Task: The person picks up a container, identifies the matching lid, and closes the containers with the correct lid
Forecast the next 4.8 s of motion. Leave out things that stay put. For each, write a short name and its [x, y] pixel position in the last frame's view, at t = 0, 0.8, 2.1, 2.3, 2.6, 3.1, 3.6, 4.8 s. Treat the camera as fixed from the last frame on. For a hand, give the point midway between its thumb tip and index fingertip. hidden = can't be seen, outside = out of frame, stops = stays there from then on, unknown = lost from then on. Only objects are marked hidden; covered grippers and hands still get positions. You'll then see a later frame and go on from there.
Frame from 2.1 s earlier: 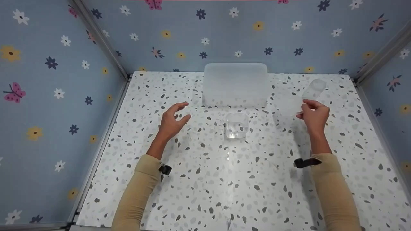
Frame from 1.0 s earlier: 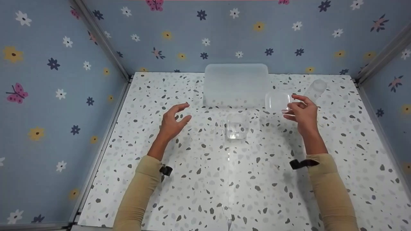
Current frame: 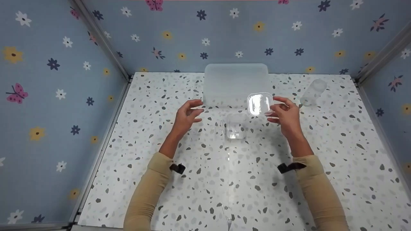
small clear square lid: [260, 105] [246, 108] [236, 111] [237, 111] [237, 111] [238, 111] [240, 110] [237, 107]
left hand: [197, 102] [213, 103] [222, 108] [221, 108] [221, 109] [223, 110] [222, 107] [218, 105]
right hand: [266, 99] [252, 103] [245, 104] [249, 103] [246, 105] [242, 111] [246, 108] [248, 103]

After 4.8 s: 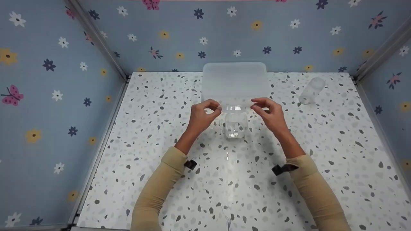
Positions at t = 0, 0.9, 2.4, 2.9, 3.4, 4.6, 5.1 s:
small clear square lid: [236, 107] [237, 112] [239, 117] [238, 118] [236, 115] [237, 117] [237, 119]
left hand: [216, 105] [221, 107] [227, 114] stops
right hand: [247, 102] [243, 105] [244, 106] [243, 106] [243, 106] [240, 114] [239, 116]

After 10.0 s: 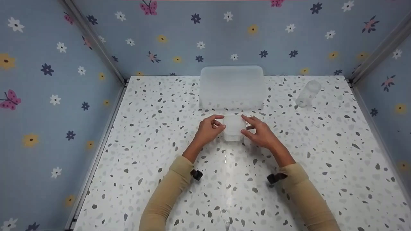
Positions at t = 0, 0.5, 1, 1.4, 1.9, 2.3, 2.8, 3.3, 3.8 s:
small clear square lid: [234, 125] [234, 125] [234, 126] [234, 126] [247, 121] [262, 119] [282, 100] [285, 92] [282, 95]
small clear square container: [233, 130] [233, 130] [233, 130] [233, 130] [245, 126] [260, 124] [280, 105] [282, 97] [279, 100]
left hand: [220, 118] [220, 116] [208, 113] [203, 114] [201, 114] [193, 114] [187, 113] stops
right hand: [237, 120] [236, 119] [228, 124] [228, 126] [241, 120] [256, 115] [275, 98] [277, 91] [275, 93]

